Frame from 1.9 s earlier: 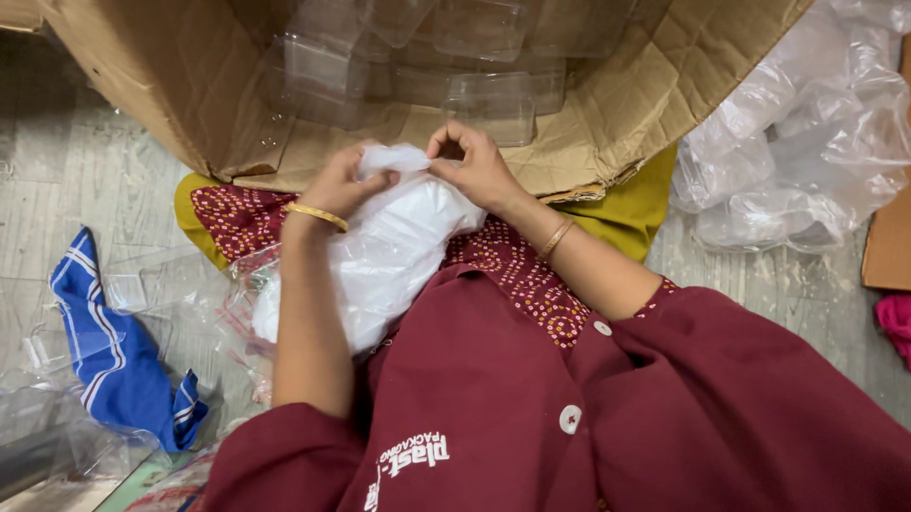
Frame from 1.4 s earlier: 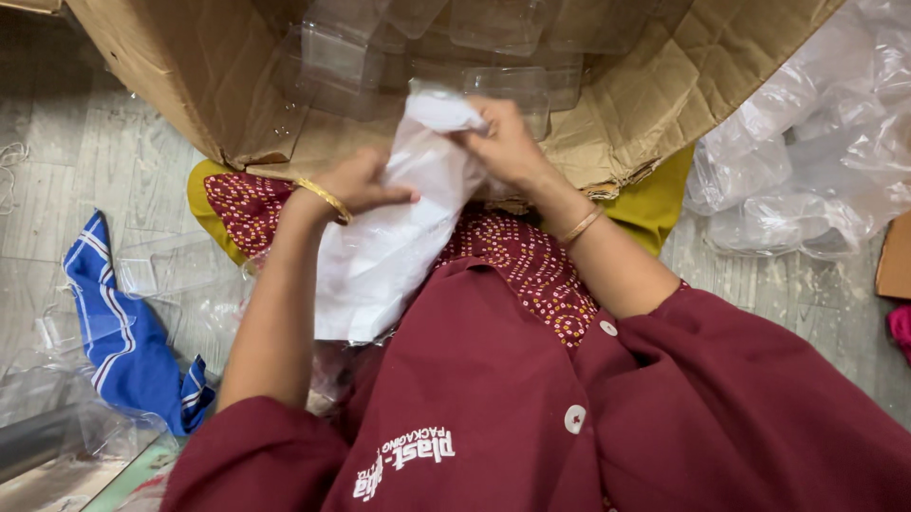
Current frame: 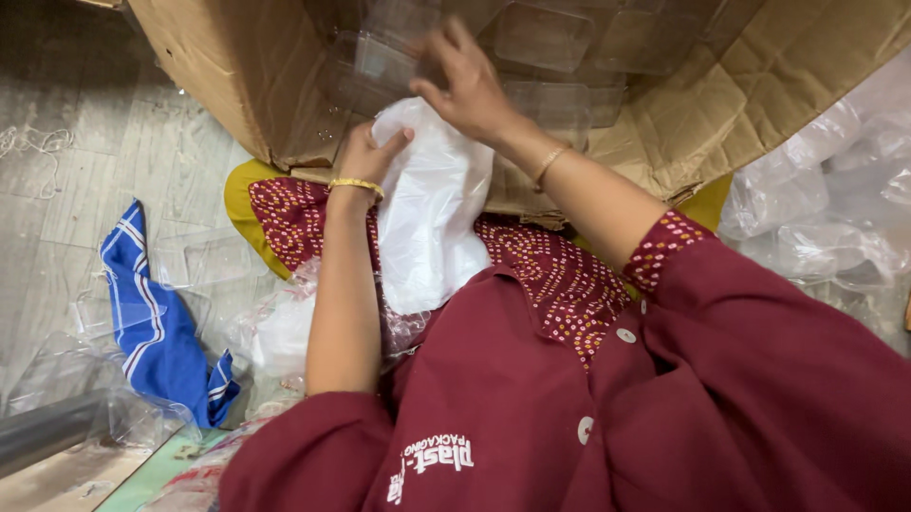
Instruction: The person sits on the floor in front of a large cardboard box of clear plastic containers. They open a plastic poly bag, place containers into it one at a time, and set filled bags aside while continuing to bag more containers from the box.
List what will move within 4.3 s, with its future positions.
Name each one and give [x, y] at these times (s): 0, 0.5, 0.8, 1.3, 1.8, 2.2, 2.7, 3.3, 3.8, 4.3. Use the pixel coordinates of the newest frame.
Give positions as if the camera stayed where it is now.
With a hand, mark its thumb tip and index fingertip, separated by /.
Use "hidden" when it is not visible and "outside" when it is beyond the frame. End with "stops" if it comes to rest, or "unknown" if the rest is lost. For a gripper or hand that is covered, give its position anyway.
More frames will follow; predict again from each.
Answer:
stack of white poly bags: [431, 206] [436, 202] [436, 200] [447, 179] [468, 186] [467, 187] [484, 196] [492, 203] [474, 205] [488, 204]
clear plastic container: hidden hidden [563, 128] [559, 161] [559, 161] [559, 161] [559, 161] [559, 161] [544, 98] [541, 117]
translucent poly bag: hidden hidden hidden hidden hidden [493, 134] [507, 133] [528, 154] [536, 143] [547, 143]
left hand: [415, 130]/[414, 121] [415, 132]/[414, 124] [426, 127]/[425, 116] [457, 98]/[459, 90] [467, 110]/[469, 90] [448, 107]/[443, 91] [478, 89]/[478, 80] [491, 105]/[490, 117] [511, 86]/[495, 76] [501, 79]/[502, 67]

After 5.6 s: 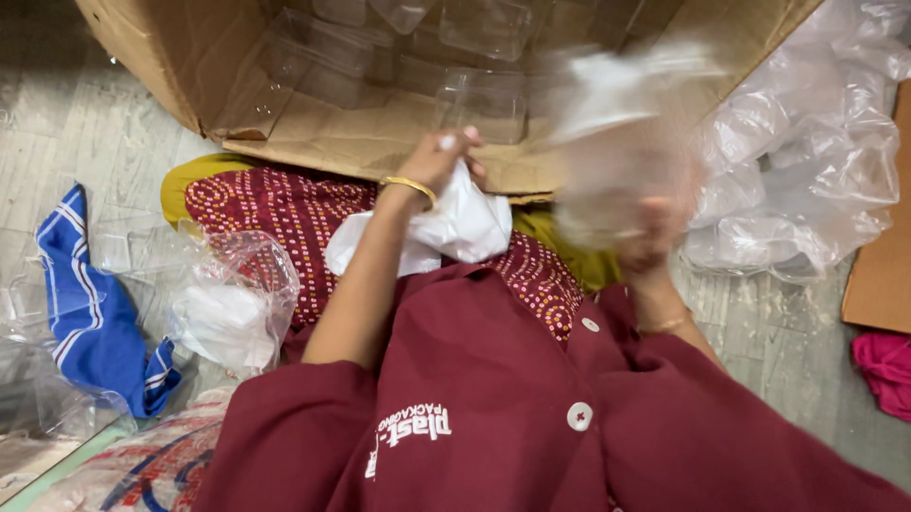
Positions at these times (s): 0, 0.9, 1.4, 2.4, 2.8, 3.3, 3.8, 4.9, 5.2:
stack of white poly bags: [441, 228] [440, 204] [435, 202] [396, 181] [414, 183] [414, 177] [414, 206] [395, 207] [397, 213]
clear plastic container: [481, 104] [481, 104] [481, 104] [481, 104] [465, 87] [459, 84] [475, 128] [757, 144] [763, 130]
translucent poly bag: [623, 149] [739, 163] hidden hidden hidden hidden hidden hidden hidden
translucent poly bag: hidden hidden [467, 160] [486, 152] [460, 120] [451, 118] [479, 154] [765, 138] [762, 137]
left hand: [468, 130]/[481, 143] [456, 122]/[466, 119] [457, 118]/[443, 126] [471, 94]/[470, 96] [443, 52]/[441, 63] [424, 33]/[420, 41] [428, 97]/[435, 109] [410, 99]/[426, 112] [428, 123]/[437, 124]
right hand: [646, 206]/[665, 139] [562, 138]/[569, 113] [493, 128]/[491, 126] [518, 121]/[521, 118] [505, 79]/[490, 55] [497, 67]/[490, 54] [489, 95]/[473, 101] [768, 179]/[770, 148] [759, 155]/[774, 154]

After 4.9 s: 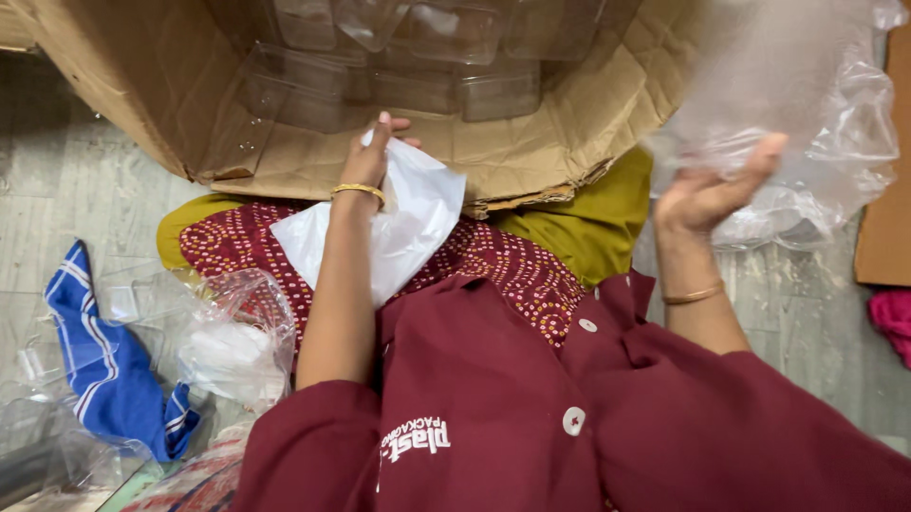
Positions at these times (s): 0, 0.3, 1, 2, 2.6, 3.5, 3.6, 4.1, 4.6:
stack of white poly bags: [391, 220] [394, 227] [410, 215] [325, 198] [383, 226] [395, 247] [396, 247] [400, 224] [403, 234]
clear plastic container: [500, 92] [500, 92] [500, 92] [503, 130] [514, 125] [447, 133] [460, 134] [445, 109] [445, 109]
clear plastic container: [416, 85] [416, 85] [416, 85] [416, 85] [422, 117] [397, 111] stops
left hand: [393, 113]/[411, 123] [413, 134]/[422, 133] [422, 119]/[426, 119] [296, 77]/[282, 82] [410, 112]/[398, 87] [400, 143]/[409, 158] [406, 147]/[418, 147] [359, 114]/[398, 125] [414, 144]/[399, 144]
right hand: [762, 148]/[762, 116] [752, 123]/[768, 119] [491, 105]/[487, 97] [514, 143]/[516, 99] [532, 157]/[553, 85] [458, 189]/[494, 136] [470, 179]/[495, 143] [445, 151]/[438, 119] [450, 140]/[444, 132]

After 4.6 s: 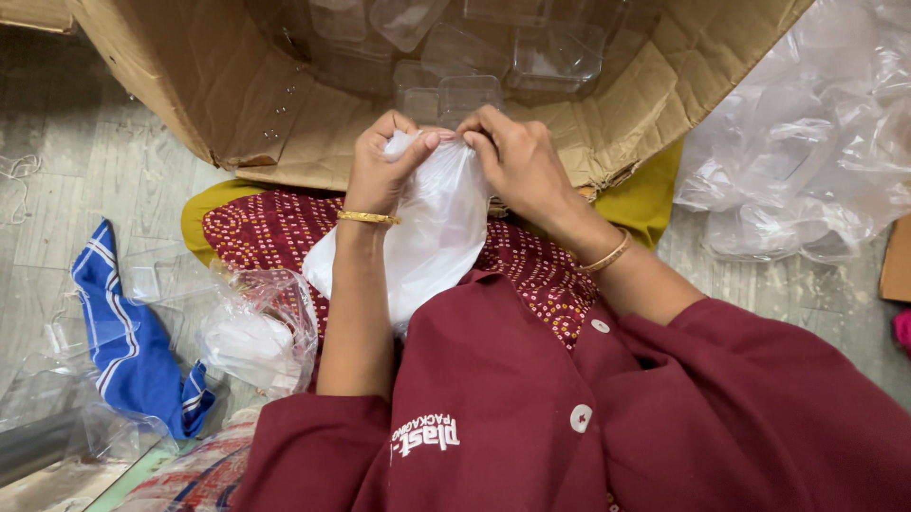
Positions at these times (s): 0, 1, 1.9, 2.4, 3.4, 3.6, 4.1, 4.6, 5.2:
stack of white poly bags: [420, 228] [421, 236] [409, 234] [383, 256] [402, 228] [393, 231] [409, 223] [404, 218] [409, 212]
clear plastic container: [470, 104] [470, 104] [477, 130] [475, 156] hidden hidden hidden hidden hidden
clear plastic container: [420, 108] [420, 108] [420, 108] [420, 108] [420, 108] [420, 108] [455, 103] [455, 100] [453, 79]
translucent poly bag: hidden [459, 165] [479, 167] [475, 152] [780, 122] [780, 122] hidden hidden hidden
left hand: [435, 138]/[420, 137] [432, 144]/[432, 165] [441, 117]/[448, 117] [445, 182]/[442, 169] [413, 134]/[429, 148] [400, 134]/[406, 138] [436, 113]/[411, 76] [436, 100]/[419, 77] [433, 117]/[426, 112]
right hand: [472, 136]/[467, 127] [475, 111]/[471, 122] [513, 100]/[504, 100] [498, 154]/[491, 133] [856, 26]/[868, 21] [687, 54]/[748, 0] [491, 155]/[484, 128] [465, 143]/[455, 133] [457, 122]/[453, 120]

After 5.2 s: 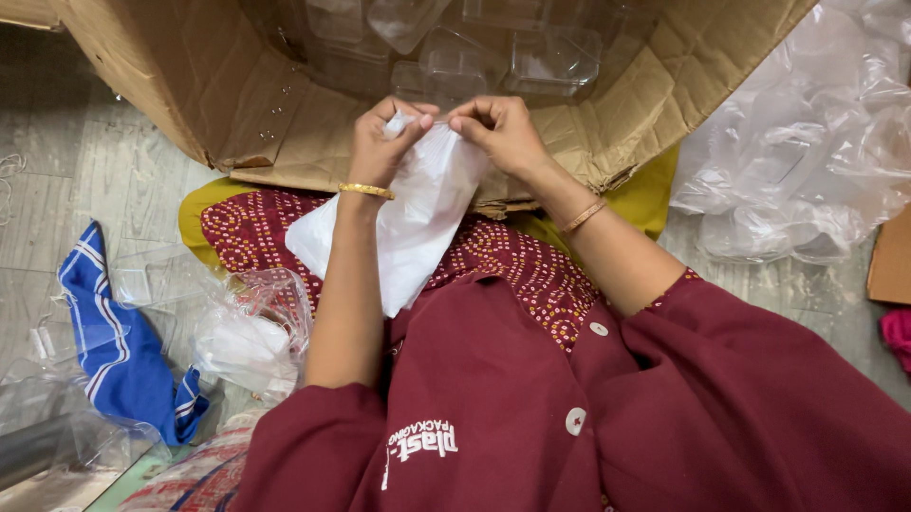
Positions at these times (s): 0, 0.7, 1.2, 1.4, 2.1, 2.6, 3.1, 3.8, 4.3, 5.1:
stack of white poly bags: [406, 213] [412, 221] [406, 202] [404, 220] [392, 197] [404, 239] [414, 270] [395, 247] [402, 230] [399, 226]
clear plastic container: [453, 88] [453, 88] [453, 88] [453, 88] [456, 91] [453, 132] [418, 188] hidden hidden hidden
translucent poly bag: hidden [452, 165] [445, 159] [443, 157] [458, 133] [459, 156] [411, 195] [789, 103] hidden hidden
left hand: [430, 119]/[423, 114] [427, 117]/[429, 136] [424, 92]/[425, 115] [423, 96]/[423, 120] [423, 51]/[412, 32] [412, 112]/[422, 120] [427, 161]/[437, 147] [431, 146]/[435, 144] [420, 115]/[440, 128] [435, 128]/[429, 141]
right hand: [454, 123]/[450, 121] [466, 99]/[462, 106] [446, 114]/[444, 105] [453, 79]/[448, 80] [486, 61]/[468, 38] [472, 102]/[470, 106] [484, 170]/[451, 113] [822, 123]/[816, 116] [477, 139]/[475, 120] [450, 145]/[447, 142]

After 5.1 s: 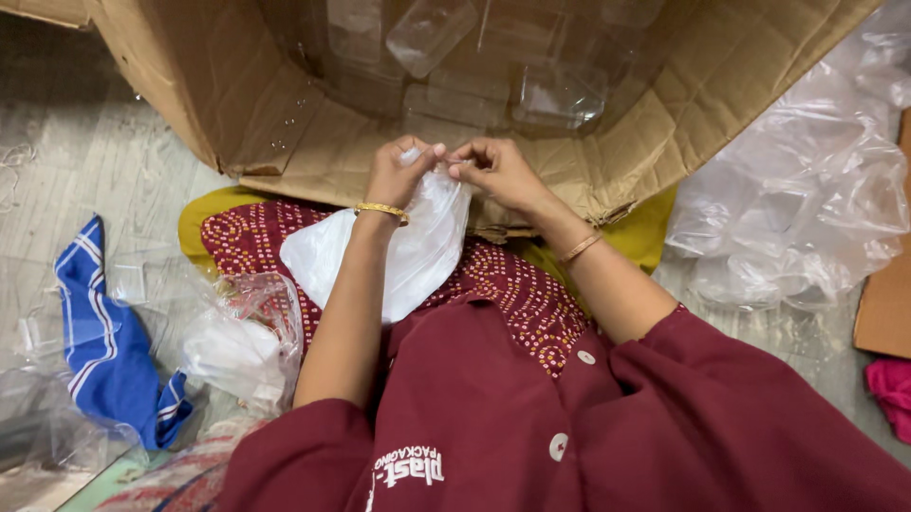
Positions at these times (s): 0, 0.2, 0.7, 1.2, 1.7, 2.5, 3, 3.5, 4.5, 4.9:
stack of white poly bags: [399, 242] [398, 246] [371, 233] [415, 230] [397, 257] [390, 270] [393, 270] [401, 259] [394, 259] [401, 266]
clear plastic container: [453, 111] [453, 111] [453, 111] [451, 105] [444, 156] [446, 193] [450, 202] [452, 171] [449, 165] [452, 163]
translucent poly bag: hidden [445, 203] [448, 174] [454, 179] [444, 221] [445, 230] [447, 234] [475, 201] [455, 180] [459, 199]
left hand: [441, 148]/[434, 161] [447, 149]/[442, 170] [416, 129]/[404, 136] [408, 98]/[413, 95] [397, 124]/[408, 111] [416, 169]/[423, 164] [423, 187]/[426, 173] [423, 164]/[424, 139] [400, 162]/[403, 148] [403, 182]/[405, 175]
right hand: [455, 166]/[451, 163] [463, 139]/[458, 140] [460, 96]/[454, 95] [493, 117]/[485, 108] [481, 145]/[478, 131] [470, 152]/[473, 154] [477, 167]/[474, 146] [476, 170]/[477, 144] [491, 139]/[489, 127] [486, 149]/[485, 139]

